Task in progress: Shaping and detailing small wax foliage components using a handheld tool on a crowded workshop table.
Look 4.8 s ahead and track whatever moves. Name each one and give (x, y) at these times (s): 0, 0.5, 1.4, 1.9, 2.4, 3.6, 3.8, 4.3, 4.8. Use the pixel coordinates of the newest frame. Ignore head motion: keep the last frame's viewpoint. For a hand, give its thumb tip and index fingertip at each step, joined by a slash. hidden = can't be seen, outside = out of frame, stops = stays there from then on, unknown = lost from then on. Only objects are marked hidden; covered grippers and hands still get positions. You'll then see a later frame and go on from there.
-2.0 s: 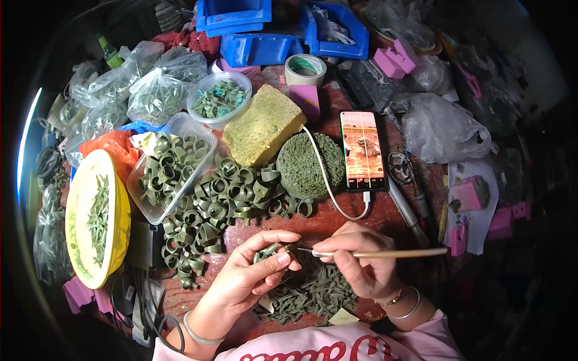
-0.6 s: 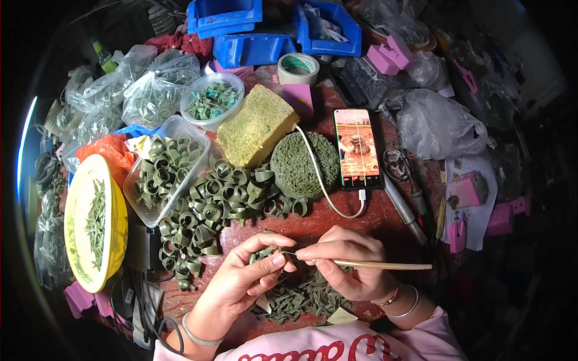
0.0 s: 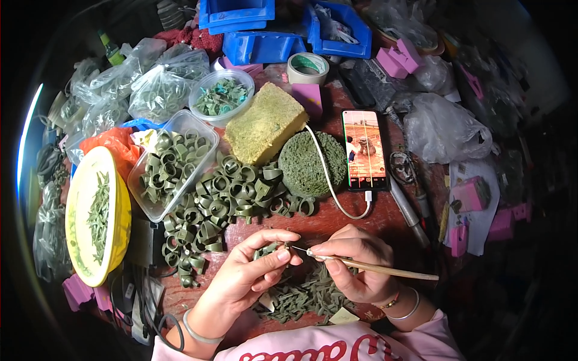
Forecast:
wooden-handled carving knife: (368, 266) (370, 263) (379, 256) (381, 253) (388, 250) (378, 263) (383, 260) (362, 259) (361, 262)
green wax ring piece: (285, 247) (288, 249) (296, 271) (294, 269) (293, 269) (292, 262) (286, 259) (293, 247) (290, 246)
handful of green wax pieces: (264, 252) (265, 253) (271, 268) (270, 266) (270, 267) (271, 261) (265, 259) (267, 252) (264, 252)
left hand: (283, 253)/(290, 236) (284, 255)/(291, 237) (294, 280)/(305, 255) (292, 278)/(303, 255) (291, 279)/(300, 261) (290, 270)/(302, 247) (286, 267)/(297, 246) (292, 253)/(297, 236) (287, 254)/(291, 236)
right hand: (329, 256)/(321, 248) (333, 255)/(323, 248) (336, 258)/(328, 253) (339, 254)/(331, 252) (349, 250)/(342, 251) (338, 255)/(331, 252) (340, 252)/(335, 247) (329, 253)/(321, 247) (320, 260)/(312, 254)

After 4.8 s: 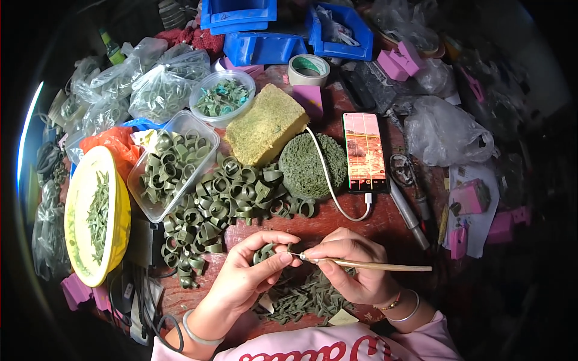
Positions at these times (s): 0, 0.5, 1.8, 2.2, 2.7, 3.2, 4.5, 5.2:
wooden-handled carving knife: (361, 264) (344, 267) (372, 241) (367, 237) (370, 234) (372, 232) (375, 243) (361, 246)
green wax ring piece: (290, 248) (297, 258) (294, 264) (299, 269) (297, 266) (297, 265) (295, 251) (295, 251)
handful of green wax pieces: (264, 254) (267, 260) (267, 261) (269, 266) (267, 264) (267, 264) (261, 257) (264, 257)
left hand: (287, 256)/(291, 238) (295, 269)/(291, 251) (291, 275)/(293, 235) (294, 287)/(302, 251) (293, 283)/(298, 251) (292, 284)/(297, 251) (294, 262)/(295, 240) (291, 264)/(294, 244)
right hand: (320, 262)/(312, 256) (309, 261)/(310, 249) (330, 251)/(324, 242) (325, 250)/(321, 242) unknown

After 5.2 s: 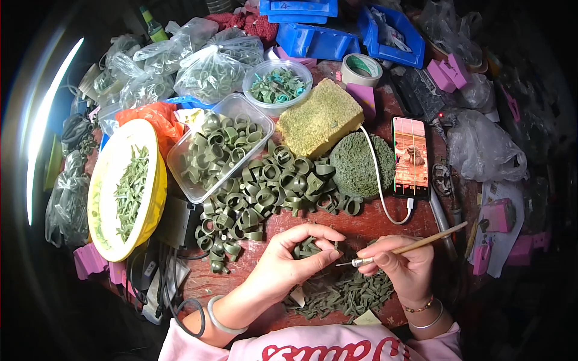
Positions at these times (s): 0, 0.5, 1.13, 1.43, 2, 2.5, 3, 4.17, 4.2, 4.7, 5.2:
wooden-handled carving knife: (405, 248) (401, 251) (402, 251) (399, 251) (401, 249) (401, 257) (401, 257) (404, 259) (404, 260) (378, 268) (376, 268)
green wax ring piece: (339, 246) (339, 247) (337, 247) (335, 248) (334, 251) (335, 250) (335, 247) (337, 249) (337, 250) (344, 259) (342, 265)
handful of green wax pieces: (306, 249) (304, 248) (304, 249) (304, 248) (304, 249) (304, 248) (304, 247) (307, 249) (307, 249) (312, 257) (313, 259)
left hand: (333, 259)/(339, 240) (333, 258)/(335, 238) (331, 260)/(330, 240) (328, 256)/(331, 236) (330, 258)/(331, 239) (329, 257)/(331, 236) (329, 257)/(331, 236) (331, 258)/(334, 238) (331, 258)/(334, 238) (334, 265)/(339, 252) (328, 268)/(341, 256)
right hand: (373, 257)/(365, 248) (366, 256)/(360, 243) (366, 253)/(359, 241) (366, 257)/(355, 247) (366, 251)/(362, 237) (361, 254)/(360, 241) (361, 255)/(361, 241) (364, 254)/(364, 241) (365, 254)/(364, 242) (349, 262)/(351, 243) (345, 274)/(344, 248)

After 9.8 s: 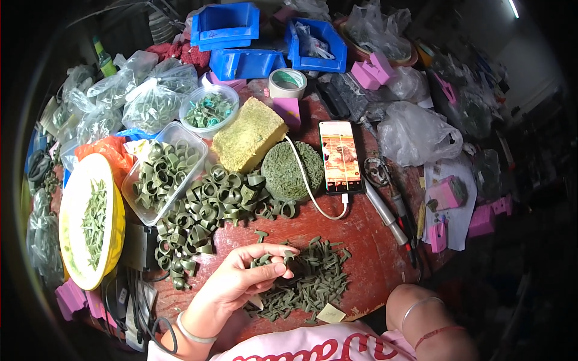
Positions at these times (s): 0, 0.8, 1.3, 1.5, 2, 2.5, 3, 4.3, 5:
wooden-handled carving knife: hidden (323, 242) (331, 247) (344, 237) (335, 250) (340, 232) (336, 228) (338, 240) (295, 255)
handful of green wax pieces: (262, 262) (254, 255) (248, 251) (251, 251) (246, 248) (249, 249) (249, 249) (248, 250) (245, 262)
left hand: (283, 269)/(290, 251) (273, 261)/(281, 242) (260, 259)/(272, 234) (263, 259)/(274, 233) (264, 250)/(268, 228) (269, 249)/(273, 226) (268, 248)/(273, 226) (276, 252)/(275, 230) (251, 238)/(266, 234)

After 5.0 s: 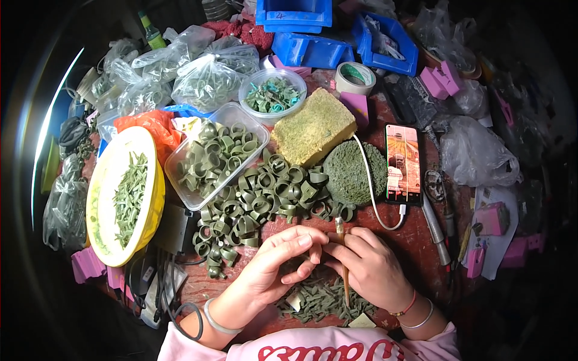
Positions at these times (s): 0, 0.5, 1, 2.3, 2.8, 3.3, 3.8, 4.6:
wooden-handled carving knife: (344, 262) (349, 261) (355, 263) (397, 256) (400, 249) (396, 250) (400, 250) (400, 247)
handful of green wax pieces: (294, 263) (296, 265) (300, 250) (301, 250) (301, 252) stops
left hand: (305, 240)/(320, 237) (311, 238)/(318, 249) (320, 250)/(325, 245) (327, 256)/(331, 232) (328, 261)/(331, 239) stops
right hand: (337, 259)/(334, 246) (350, 261)/(345, 251) (350, 259)/(346, 248) (360, 254)/(359, 242) (362, 247)/(362, 236) (362, 257)/(356, 251) (362, 248)/(362, 237) (360, 247)/(361, 235)

